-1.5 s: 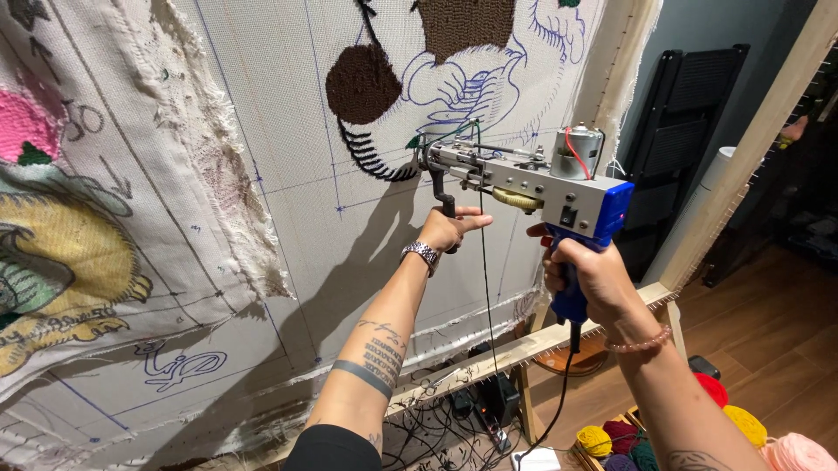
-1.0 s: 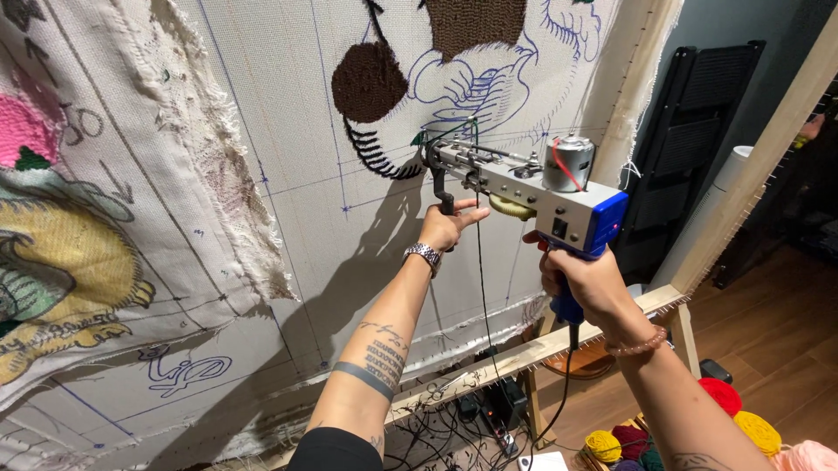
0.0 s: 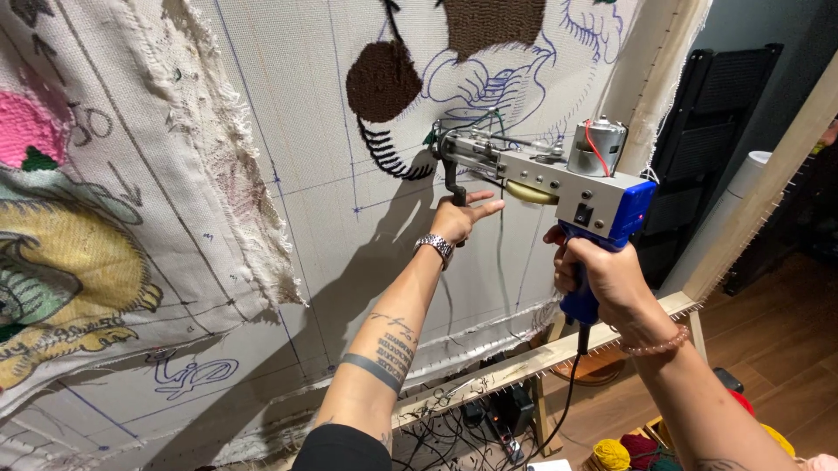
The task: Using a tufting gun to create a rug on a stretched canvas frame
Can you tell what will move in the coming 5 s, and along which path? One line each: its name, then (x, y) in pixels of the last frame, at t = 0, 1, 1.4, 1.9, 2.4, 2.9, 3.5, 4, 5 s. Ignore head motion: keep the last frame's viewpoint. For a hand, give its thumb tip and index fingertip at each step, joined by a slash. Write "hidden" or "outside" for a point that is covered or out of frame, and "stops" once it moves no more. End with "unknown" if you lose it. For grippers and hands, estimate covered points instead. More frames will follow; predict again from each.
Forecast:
blue and silver tufting gun: (563, 186) (631, 216) (664, 223) (666, 216) (654, 200) (657, 184) (645, 207) (632, 216) (582, 206)
left hand: (505, 207)/(493, 198) (535, 236)/(532, 232) (555, 237)/(548, 234) (555, 223)/(554, 221) (536, 194)/(535, 197) (534, 174)/(532, 173) (539, 238)/(532, 239) (547, 247)/(537, 239) (513, 225)/(497, 217)
right hand: (563, 256)/(554, 247) (649, 302)/(649, 302) (679, 318)/(640, 280) (687, 313)/(638, 280) (663, 290)/(622, 259) (655, 275)/(612, 237) (672, 300)/(662, 299) (654, 302)/(629, 286) (590, 283)/(597, 275)

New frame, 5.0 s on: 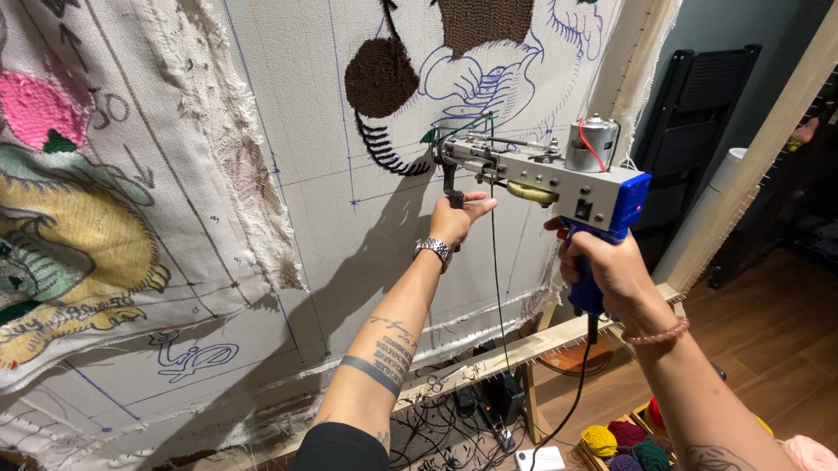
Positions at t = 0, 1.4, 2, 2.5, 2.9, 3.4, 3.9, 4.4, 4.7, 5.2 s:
blue and silver tufting gun: (560, 183) (544, 162) (582, 182) (638, 186) (644, 185) (645, 192) (638, 203) stops
left hand: (500, 205)/(486, 199) (484, 180)/(470, 168) (507, 202)/(510, 188) (527, 186)/(536, 191) (532, 182)/(530, 188) (501, 167)/(477, 193) (452, 157)/(453, 164) (448, 145)/(445, 136) (449, 141)/(436, 144) (454, 137)/(441, 142)
right hand: (564, 246)/(570, 239) (539, 221)/(535, 223) (589, 255)/(601, 255) (649, 270)/(613, 243) (648, 267)/(627, 261) (648, 270)/(611, 243) (643, 277)/(614, 259) (640, 275)/(653, 277) (644, 281)/(651, 289) (645, 284)/(610, 264)

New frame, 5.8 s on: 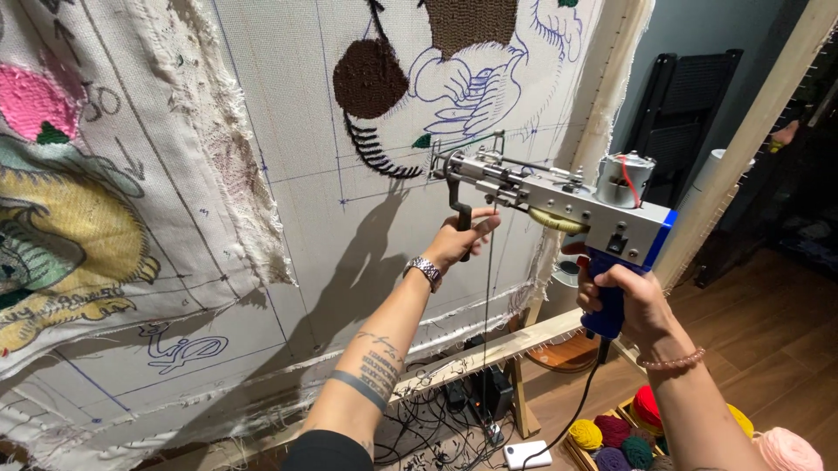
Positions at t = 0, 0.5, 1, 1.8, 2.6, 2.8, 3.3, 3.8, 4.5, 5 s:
blue and silver tufting gun: (587, 212) (599, 208) (591, 196) (567, 189) (580, 195) (577, 193) (559, 190) (575, 194) (564, 191) (591, 198)
left hand: (502, 222)/(496, 216) (499, 236)/(493, 240) (502, 236)/(494, 234) (499, 228)/(483, 219) (505, 226)/(490, 214) (504, 224)/(488, 212) (495, 218)/(481, 210) (504, 220)/(489, 211) (502, 207)/(490, 205) (495, 200)/(492, 208)
right hand: (598, 287)/(589, 271) (611, 286)/(593, 270) (601, 275)/(584, 257) (577, 262)/(572, 250) (594, 268)/(567, 250) (590, 267)/(564, 243) (563, 257)/(552, 241) (586, 266)/(565, 248) (572, 260)/(560, 240) (603, 236)/(615, 239)

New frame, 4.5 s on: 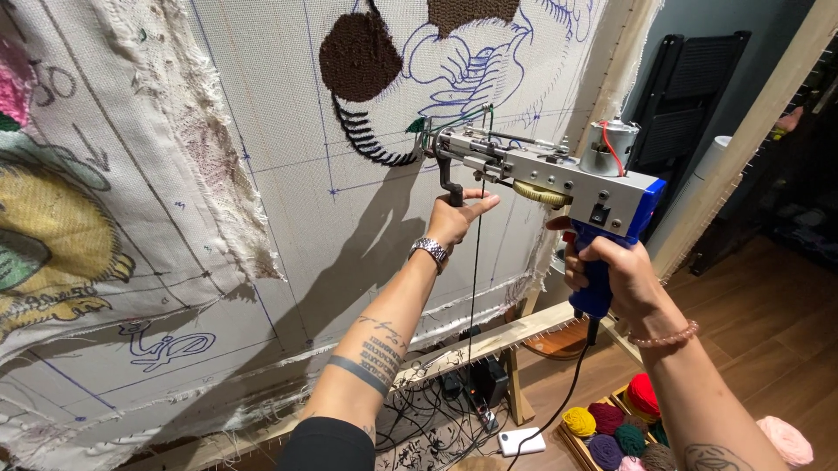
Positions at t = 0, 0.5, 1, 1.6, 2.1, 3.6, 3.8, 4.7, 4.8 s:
blue and silver tufting gun: (571, 184) (600, 192) (579, 188) (586, 191) (593, 183) (594, 178) (596, 178) (550, 178) (545, 177)
left hand: (503, 200)/(489, 198) (495, 193)/(492, 201) (464, 211)/(462, 215) (482, 217)/(471, 223) (498, 206)/(484, 214) (502, 197)/(493, 200) (503, 196)/(494, 199) (480, 191)/(467, 191) (476, 190)/(463, 190)
right hand: (579, 261)/(567, 239) (614, 235)/(625, 237) (586, 236)/(582, 241) (586, 237)/(593, 241) (601, 227)/(595, 229) (598, 226)/(599, 225) (598, 225)/(601, 228) (550, 220)/(563, 253) (546, 220)/(557, 250)

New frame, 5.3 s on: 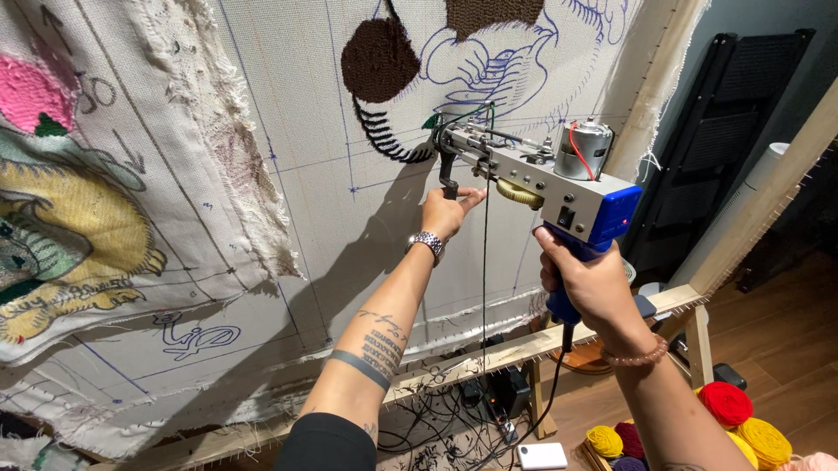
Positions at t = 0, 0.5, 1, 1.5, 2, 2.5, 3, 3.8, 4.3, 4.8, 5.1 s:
blue and silver tufting gun: (546, 184) (544, 174) (550, 166) (608, 191) (646, 196) (665, 207) (648, 213) (623, 208) (615, 205) (608, 198) (601, 199)
left hand: (486, 193)/(479, 194) (486, 185)/(476, 185) (487, 176)/(479, 174) (515, 211)/(518, 198) (530, 199)/(532, 185) (449, 141)/(465, 152) (491, 210)/(510, 201) (517, 236)/(505, 237) (510, 235)/(501, 239) (525, 233)/(511, 234) (520, 231)/(508, 228)
right hand: (535, 232)/(548, 252) (531, 217)/(545, 242) (535, 213)/(541, 228) (601, 249)/(604, 248) (634, 258)/(624, 243) (655, 270)/(641, 251) (645, 276)/(627, 255) (624, 271)/(630, 283) (616, 266)/(620, 269) (606, 260)/(611, 260) (598, 258)/(604, 259)

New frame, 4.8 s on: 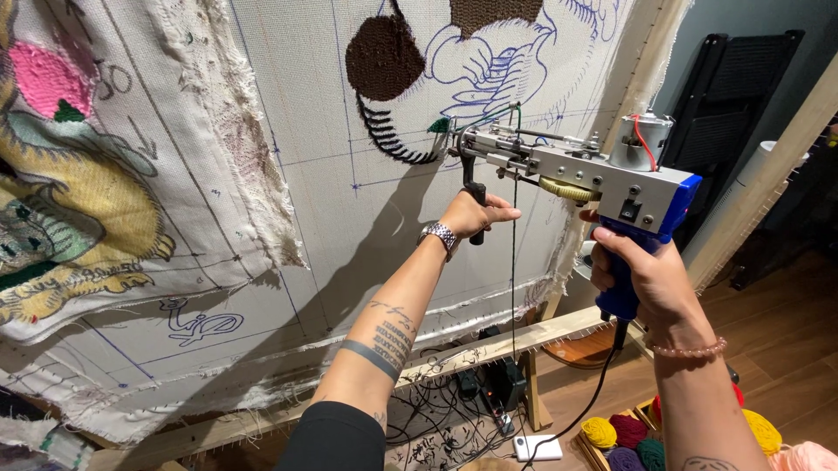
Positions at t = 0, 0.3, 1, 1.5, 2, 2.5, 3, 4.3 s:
blue and silver tufting gun: (598, 179) (592, 181) (578, 179) (540, 169) (532, 160) (540, 151) (587, 157) (684, 166)
left hand: (522, 215)/(509, 217) (517, 214)/(506, 212) (510, 211)/(499, 203) (489, 189)/(482, 185) (483, 179)/(479, 172) (468, 171)/(483, 160) (503, 187)/(506, 167) (553, 183)/(551, 182)
right hand: (595, 234)/(600, 235) (588, 232)/(594, 234) (566, 226)/(576, 234) (530, 217)/(533, 226) (521, 203)/(521, 211) (527, 194)/(529, 203) (576, 210)/(586, 212) (674, 231)/(643, 207)

